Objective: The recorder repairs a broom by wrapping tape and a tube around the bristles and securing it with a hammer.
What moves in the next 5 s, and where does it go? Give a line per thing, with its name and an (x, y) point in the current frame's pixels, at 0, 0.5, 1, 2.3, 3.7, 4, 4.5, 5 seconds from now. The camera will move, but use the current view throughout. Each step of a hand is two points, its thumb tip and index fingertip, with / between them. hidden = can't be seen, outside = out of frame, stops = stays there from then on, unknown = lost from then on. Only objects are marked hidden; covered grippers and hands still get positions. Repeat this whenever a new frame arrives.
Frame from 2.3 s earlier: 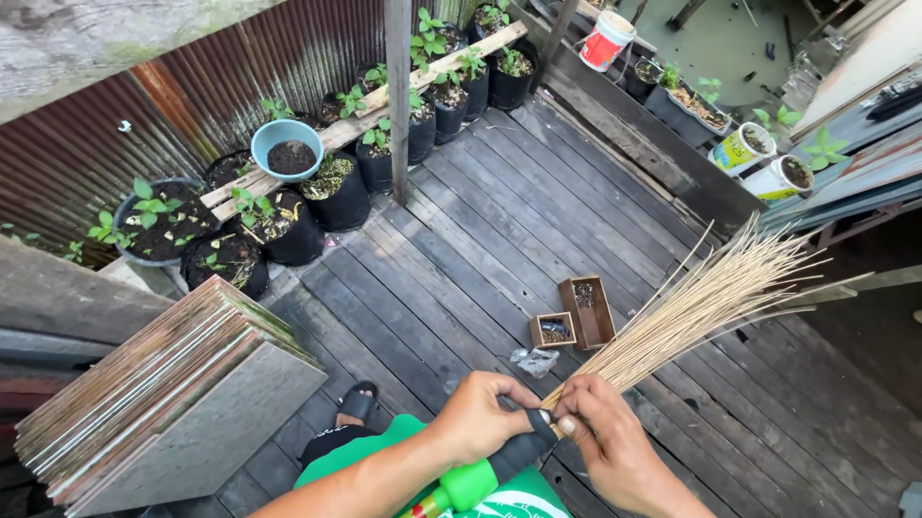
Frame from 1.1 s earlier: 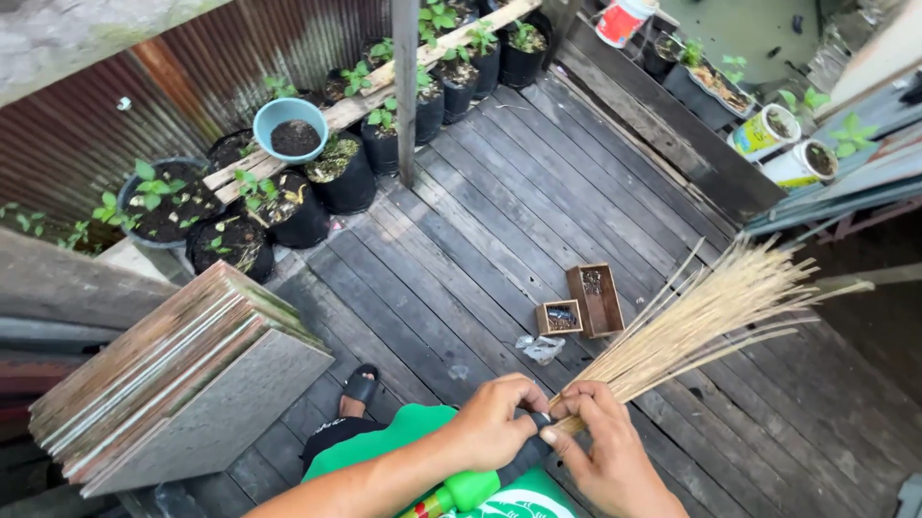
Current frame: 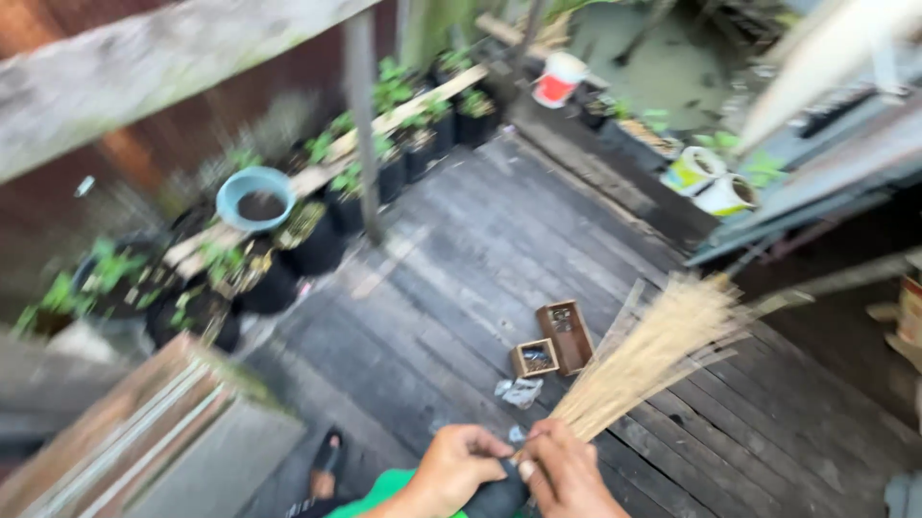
stick broom with red patterned handle: (504, 489) (511, 464) (502, 435) (502, 465) (507, 429) (486, 446) (481, 432) (481, 437)
left hand: (501, 471)/(504, 456) (498, 458)/(499, 443) (495, 433)/(496, 422) (524, 438)/(525, 433) (514, 423)/(512, 418) (493, 437)/(504, 401) (488, 450)/(494, 374) (492, 431)/(502, 409)
right hand: (526, 470)/(524, 456) (520, 463)/(524, 457) (514, 456)/(528, 440) (538, 460)/(541, 450) (515, 448)/(527, 430) (516, 443)/(526, 437) (507, 453)/(513, 452) (525, 445)/(525, 449)

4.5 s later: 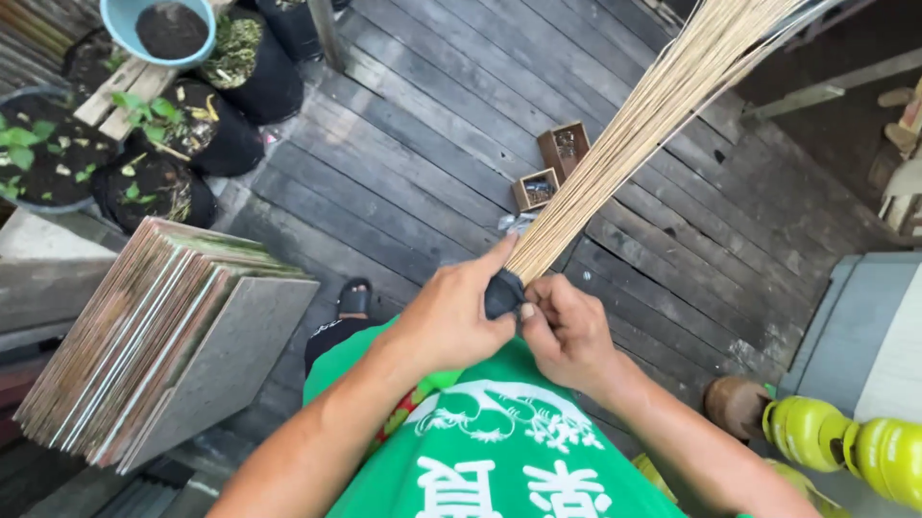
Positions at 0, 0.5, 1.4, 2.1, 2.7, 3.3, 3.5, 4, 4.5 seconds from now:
stick broom with red patterned handle: (498, 299) (498, 305) (489, 307) (481, 316) (468, 217) (647, 87) (672, 53) (724, 141) (658, 199)
left hand: (512, 323)/(510, 235) (517, 306)/(527, 280) (508, 264)/(487, 254) (510, 267)/(496, 286) (485, 131)/(498, 177) (778, 183)/(882, 83) (802, 126)/(799, 53) outside (863, 153)/(867, 96)
right hand: (527, 314)/(533, 314) (543, 302)/(543, 305) (513, 307)/(528, 290) (497, 329)/(511, 322) (503, 289)/(514, 247) (515, 189)/(506, 197) (532, 192)/(522, 195) (584, 191)/(701, 119) (564, 211)/(591, 201)

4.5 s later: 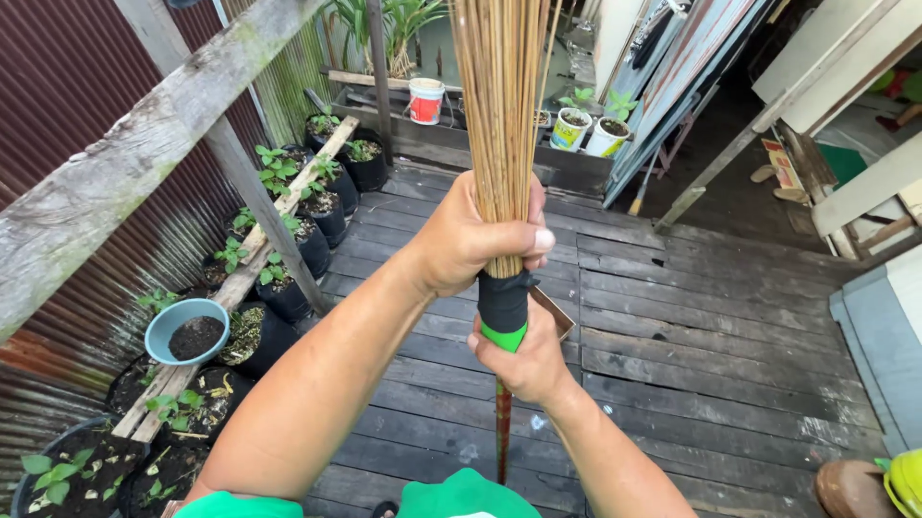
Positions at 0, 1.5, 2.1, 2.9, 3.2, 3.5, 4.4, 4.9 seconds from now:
stick broom with red patterned handle: (503, 302) (577, 216) (568, 197) (619, 132) (665, 139) (689, 160) (604, 216) (612, 208)
left hand: (544, 239)/(531, 217) (585, 308)/(606, 241) (597, 292)/(594, 244) (601, 280)/(598, 241) (591, 278)/(621, 244) (592, 242)/(643, 228) (617, 223)/(674, 205) (677, 211)/(660, 209)
right hand: (474, 337)/(487, 323) (577, 321)/(546, 315) (529, 369)/(516, 363) (563, 343)/(537, 318) (606, 332)/(545, 330) (628, 343)/(563, 366) (549, 407)/(529, 419) (555, 338)/(565, 300)

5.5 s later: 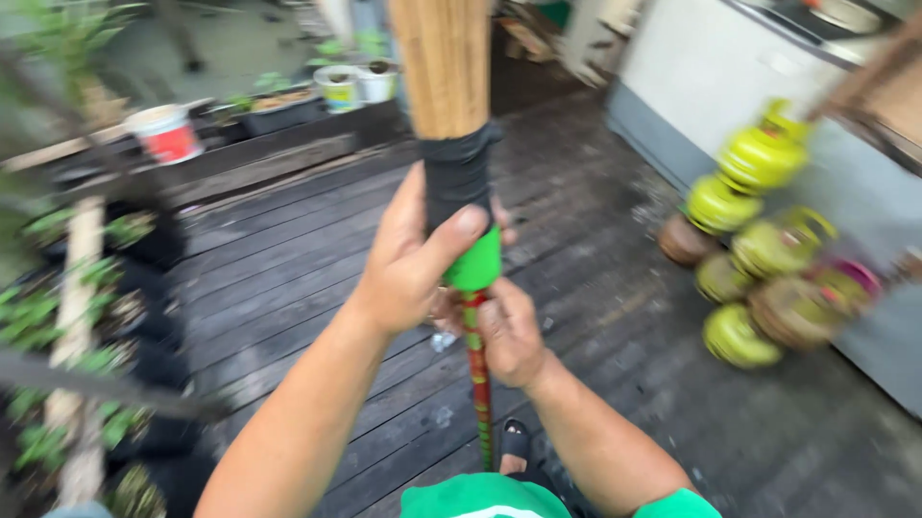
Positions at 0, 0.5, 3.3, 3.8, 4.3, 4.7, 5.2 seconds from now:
stick broom with red patterned handle: (458, 184) (630, 210) (664, 17) (570, 116) (513, 199) (398, 328) (324, 438)
claw hammer: hidden hidden hidden hidden (527, 216) (465, 271) (396, 315)
left hand: (476, 218)/(481, 180) (642, 245)/(639, 172) (710, 88)/(703, 93) (642, 197)/(620, 196) (577, 277)/(558, 290) (489, 376)/(479, 401) (419, 488)/(418, 515)
right hand: (496, 301)/(455, 283) (576, 279)/(577, 255) unknown

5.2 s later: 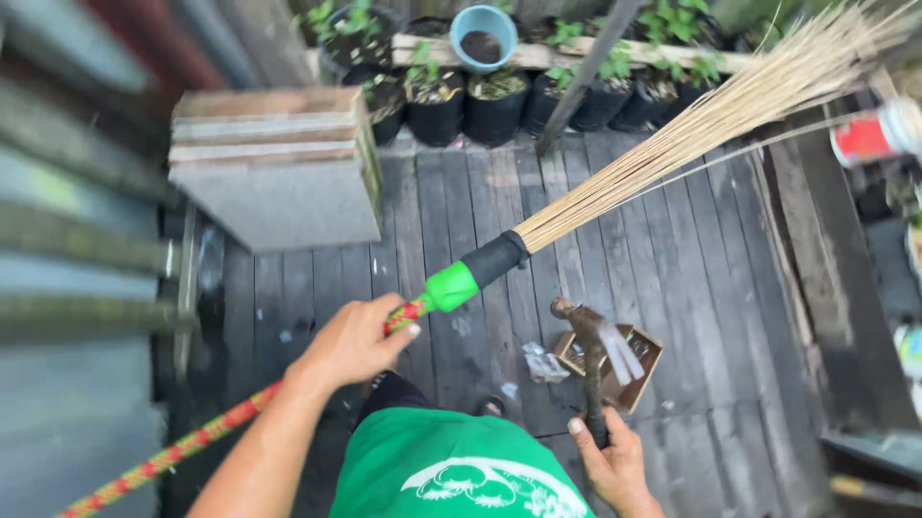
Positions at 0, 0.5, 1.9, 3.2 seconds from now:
stick broom with red patterned handle: (490, 260) (670, 313) outside outside
claw hammer: (592, 363) (579, 413) outside outside
left hand: (414, 330)/(396, 321) (541, 278)/(525, 263) outside outside
right hand: (575, 420)/(586, 423) (501, 417)/(523, 416) outside outside

